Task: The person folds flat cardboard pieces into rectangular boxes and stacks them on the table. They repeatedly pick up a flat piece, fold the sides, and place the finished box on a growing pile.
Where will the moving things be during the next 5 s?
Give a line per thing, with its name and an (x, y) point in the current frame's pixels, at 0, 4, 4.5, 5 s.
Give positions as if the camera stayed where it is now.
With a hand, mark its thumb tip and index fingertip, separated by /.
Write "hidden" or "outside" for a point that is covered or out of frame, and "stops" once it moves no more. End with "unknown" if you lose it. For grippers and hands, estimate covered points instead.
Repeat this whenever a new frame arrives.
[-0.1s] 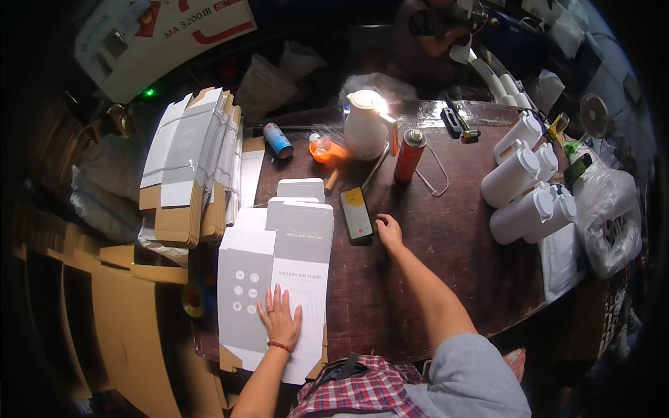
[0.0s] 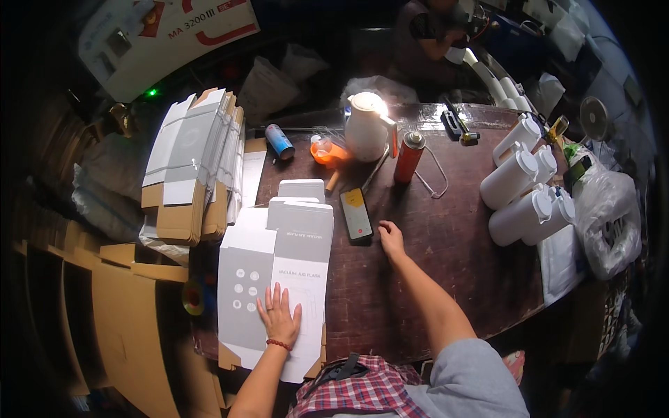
left hand: (297, 308)/(282, 290) (330, 392)/(334, 380) (330, 394)/(334, 381) (294, 368)/(289, 350)

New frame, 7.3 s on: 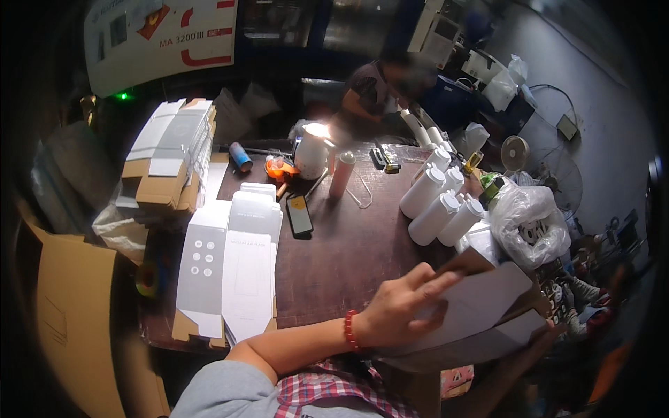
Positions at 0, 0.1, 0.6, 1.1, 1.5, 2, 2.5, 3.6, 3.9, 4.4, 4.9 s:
white and gray cardboard flask box: (468, 319) (466, 305) (454, 298) (410, 280) (368, 244) (374, 271) (403, 298) (367, 257) (370, 236) stops
left hand: (441, 307)/(457, 270) (441, 296)/(456, 256) (438, 335)/(445, 304) (411, 296)/(388, 238) (384, 277)/(372, 225) (402, 320)/(407, 305) (390, 335)/(406, 303) (363, 289)/(349, 271) (266, 283)/(247, 261) (189, 310)/(174, 305) (180, 305)/(171, 299)
right hand: (550, 334)/(548, 317) (543, 324)/(540, 312) (492, 277)/(493, 267) (471, 303)/(452, 273) (443, 276)/(432, 271) (421, 274)/(416, 248) (425, 278)/(420, 263) (380, 295)/(390, 285) (380, 268)/(391, 253) (275, 328)/(270, 309) (269, 323)/(268, 304)

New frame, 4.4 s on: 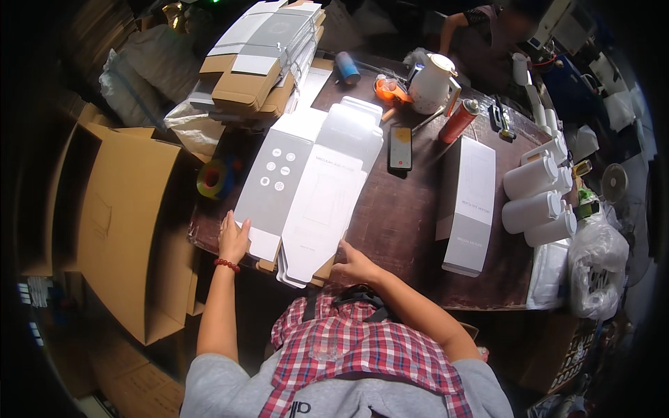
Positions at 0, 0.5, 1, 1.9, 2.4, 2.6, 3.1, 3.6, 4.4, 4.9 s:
white and gray cardboard flask box: (298, 193) (303, 189) (298, 191) (282, 197) (277, 191) (272, 195) (275, 185) (270, 175) (274, 180) (273, 174)
black smartphone: (400, 148) (400, 148) (400, 148) (399, 153) (390, 150) (394, 151) (500, 93) (505, 111) (494, 103) (507, 124)
left hand: (247, 220)/(231, 211) (238, 212)/(230, 204) (212, 208)/(204, 179) (208, 219)/(205, 206) (198, 218)/(191, 207) (199, 223)/(192, 211) (206, 213)/(196, 202) (185, 213)/(172, 201) (194, 207)/(182, 212) (196, 211)/(184, 222)
right hand: (333, 265)/(335, 242) (329, 259)/(335, 236) (327, 262)/(328, 248) (411, 152)/(405, 159) (395, 150)/(391, 156) (395, 153)/(392, 156) (490, 109)/(481, 108) (497, 127)/(492, 127) (478, 115)/(476, 116) (471, 124)/(474, 124)

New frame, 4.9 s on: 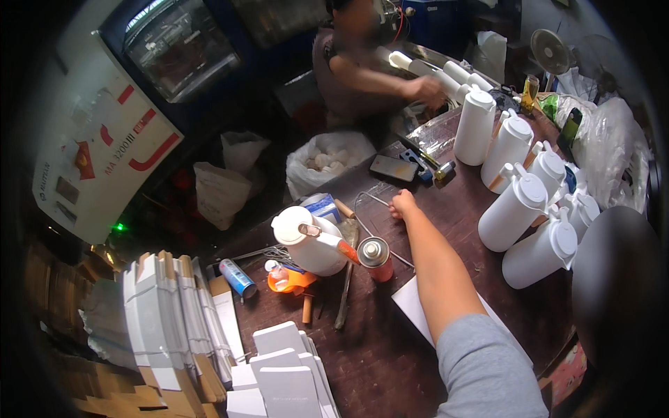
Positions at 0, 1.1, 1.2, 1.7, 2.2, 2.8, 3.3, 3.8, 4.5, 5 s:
white and gray cardboard flask box: (416, 308) (439, 314) (447, 334) outside stops
white and gray cardboard flask box: (274, 397) outside outside hidden hidden hidden hidden hidden hidden hidden
right hand: (393, 200)/(396, 192) (468, 338)/(476, 317) (451, 352)/(464, 323) unknown

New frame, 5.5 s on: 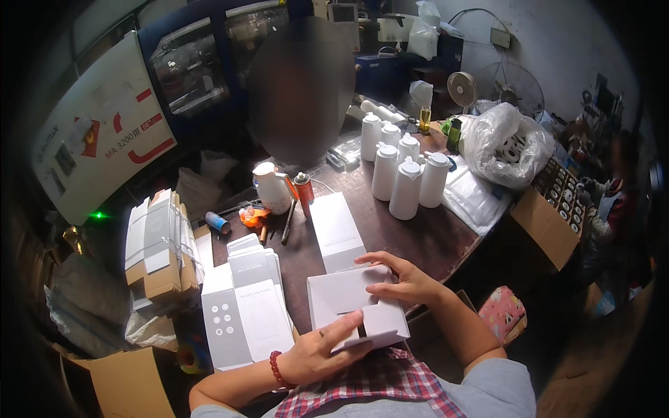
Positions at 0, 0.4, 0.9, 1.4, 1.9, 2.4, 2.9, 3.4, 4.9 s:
white and gray cardboard flask box: (336, 232) (336, 232) (336, 232) (336, 232) (345, 213) (352, 209) (364, 249) (361, 251) (354, 255)
white and gray cardboard flask box: (355, 308) (362, 310) (343, 300) (301, 281) (299, 264) (319, 274) (312, 269) stops
orange-red spray can: (304, 193) (304, 193) (304, 193) (304, 193) (304, 193) (304, 193) (304, 193) (304, 187) (228, 219)
left hand: (359, 363)/(371, 347) (367, 356)/(367, 317) (341, 340)/(328, 305) (286, 297)/(270, 286) (296, 279)/(271, 273) (337, 340)/(313, 310) (329, 311)/(311, 290) (315, 198)/(290, 187) (231, 219)/(207, 215)
right hand: (373, 290)/(362, 265) (383, 283)/(369, 266) (385, 270)/(371, 248) (321, 293)/(327, 274) (356, 279)/(348, 255) (385, 246)/(372, 233) (418, 290)/(400, 277) (377, 258)/(386, 240) (367, 262)/(376, 241)

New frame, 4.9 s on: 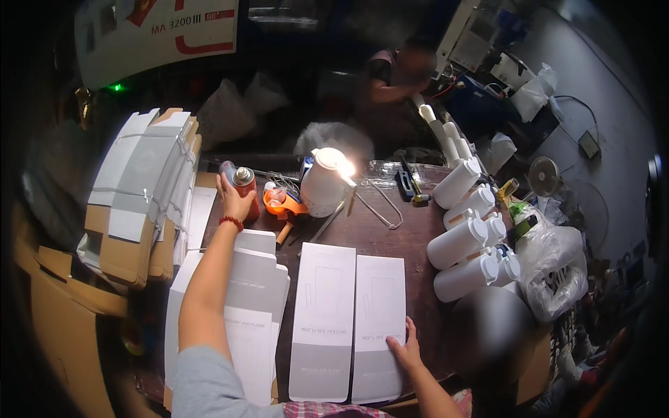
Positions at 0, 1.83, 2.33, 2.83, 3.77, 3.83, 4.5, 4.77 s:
left hand: (251, 192)/(221, 171) outside outside outside outside outside outside outside

